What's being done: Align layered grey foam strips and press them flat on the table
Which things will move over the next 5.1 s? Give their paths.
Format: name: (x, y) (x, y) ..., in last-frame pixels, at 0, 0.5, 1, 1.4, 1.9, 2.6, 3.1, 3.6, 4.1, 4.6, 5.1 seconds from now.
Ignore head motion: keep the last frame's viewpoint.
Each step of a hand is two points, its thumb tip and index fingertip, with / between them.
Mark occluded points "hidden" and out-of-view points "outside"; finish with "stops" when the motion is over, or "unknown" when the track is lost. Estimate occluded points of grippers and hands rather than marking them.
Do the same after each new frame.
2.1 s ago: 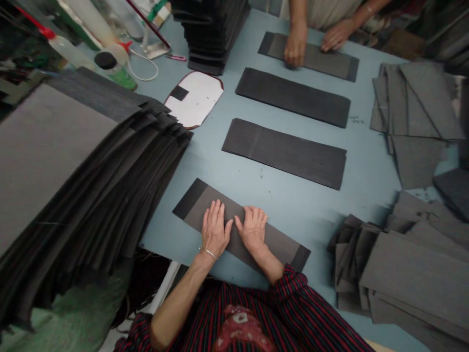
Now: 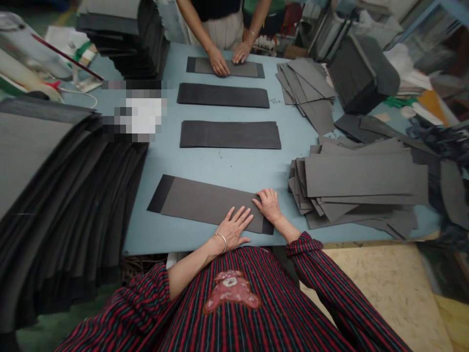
brown leather strip with grey foam backing: (211, 204) (212, 203) (214, 206) (212, 203) (222, 188) (234, 192) (234, 200) (226, 206) (217, 191) (224, 191) (219, 183)
left hand: (251, 239)/(254, 216) (248, 237)/(251, 217) (246, 251)/(252, 224) (242, 223)/(248, 219) (269, 200)/(273, 191) (281, 197)/(283, 193) (207, 182)/(209, 184) (236, 185)/(235, 192) (225, 166)/(226, 176) (223, 167)/(226, 177) (219, 163)/(220, 170)
right hand: (254, 200)/(257, 196) (251, 223)/(256, 203) (263, 246)/(259, 227) (277, 229)/(272, 223) (291, 204)/(285, 205) (294, 198)/(291, 201) (296, 197)/(292, 200) (283, 169)/(276, 180) (239, 181)/(243, 174) (251, 172)/(253, 175) (284, 168)/(279, 163)

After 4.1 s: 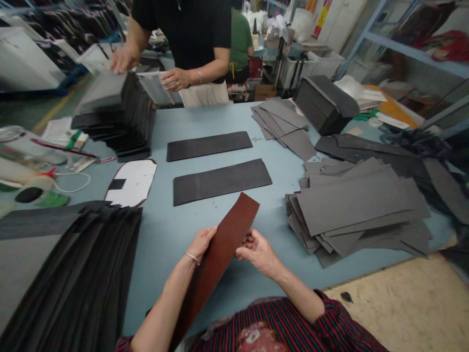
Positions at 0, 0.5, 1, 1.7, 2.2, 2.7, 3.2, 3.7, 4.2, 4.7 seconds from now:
brown leather strip with grey foam backing: (216, 262) (223, 262) (217, 255) (214, 272) (210, 278) (208, 281) (209, 279) (209, 276) (209, 274) (208, 272)
left hand: (220, 228)/(224, 234) (218, 229)/(224, 235) (214, 229)/(216, 234) (239, 249)/(241, 242) (241, 252)/(244, 248) (243, 253)/(245, 257) (253, 254)/(256, 256) (260, 253)/(265, 254) (263, 252)/(268, 251) (263, 251)/(267, 255)
right hand: (236, 251)/(239, 237) (247, 239)/(250, 236) (278, 225)/(273, 216) (267, 256)/(270, 257) (271, 261)/(273, 261) (271, 261)/(274, 261) (272, 259)/(276, 262) (272, 259)/(275, 261) (271, 255)/(273, 259) (269, 255)/(271, 258)

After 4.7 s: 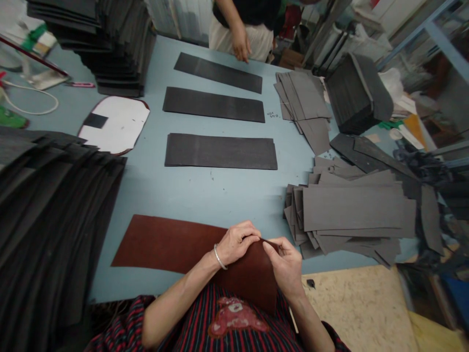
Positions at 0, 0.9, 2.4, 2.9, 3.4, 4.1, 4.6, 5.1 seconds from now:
brown leather strip with grey foam backing: (200, 249) (205, 251) hidden hidden outside stops
black leather strip: (221, 152) (221, 152) (221, 152) (221, 152) (223, 147) (237, 116) (210, 242) (200, 249)
grey foam strip: (355, 207) (355, 207) (355, 207) (355, 207) (355, 207) (355, 207) (355, 207) (370, 211)
right hand: (265, 244)/(266, 247) (260, 239)/(255, 237) unknown

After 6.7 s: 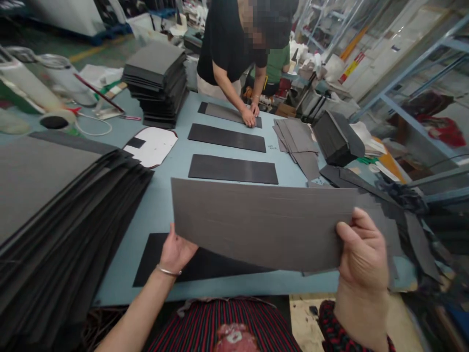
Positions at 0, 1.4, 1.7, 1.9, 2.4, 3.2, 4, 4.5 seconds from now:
grey foam strip: (264, 225) (220, 244) stops
right hand: (334, 223)/(339, 209) (264, 243)/(262, 237) (264, 243)/(262, 237) (264, 243)/(262, 236) (263, 242)/(262, 236) (260, 242)/(262, 237) (259, 242)/(263, 237) (259, 241)/(259, 236)

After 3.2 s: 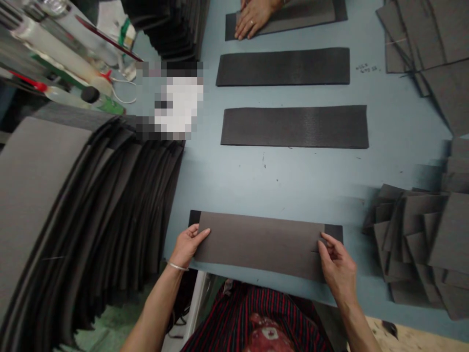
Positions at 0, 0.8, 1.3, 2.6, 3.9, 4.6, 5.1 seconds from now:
black leather strip: (262, 242) (262, 242) (262, 242) (265, 251) (268, 254) (268, 251) (256, 239)
left hand: (209, 230)/(209, 227) (201, 226)/(197, 226) (203, 227)/(198, 225) (324, 237)/(320, 223) (328, 247)/(329, 226) (331, 254)/(328, 225) (259, 259)/(257, 255)
right hand: (321, 244)/(323, 234) (319, 243)/(325, 234) (319, 243)/(320, 233) (328, 274)/(327, 281) (328, 273)/(326, 279) (330, 272)/(326, 279) (337, 249)/(335, 246)

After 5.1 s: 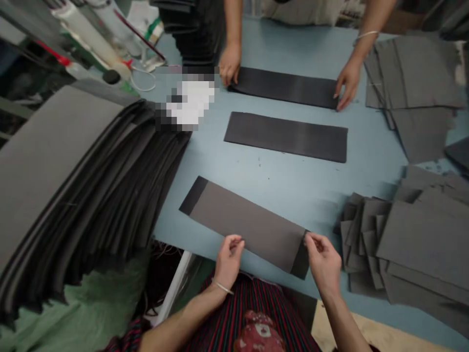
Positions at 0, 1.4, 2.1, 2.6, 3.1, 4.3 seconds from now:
black leather strip: (243, 224) (240, 233) (236, 231) (229, 229) (233, 225) (233, 235)
grey foam strip: (244, 225) (237, 233) (233, 231) (226, 229) (230, 223) (229, 230)
left hand: (244, 242)/(242, 239) (188, 215)/(190, 217) (189, 214)/(191, 217) (197, 206)/(198, 192) (213, 196)/(204, 181) (207, 210)/(209, 204)
right hand: (310, 238)/(309, 238) (213, 186)/(217, 182) (211, 186)/(213, 185) (210, 186)/(212, 182) (222, 192)/(222, 190) (248, 233)/(234, 217)

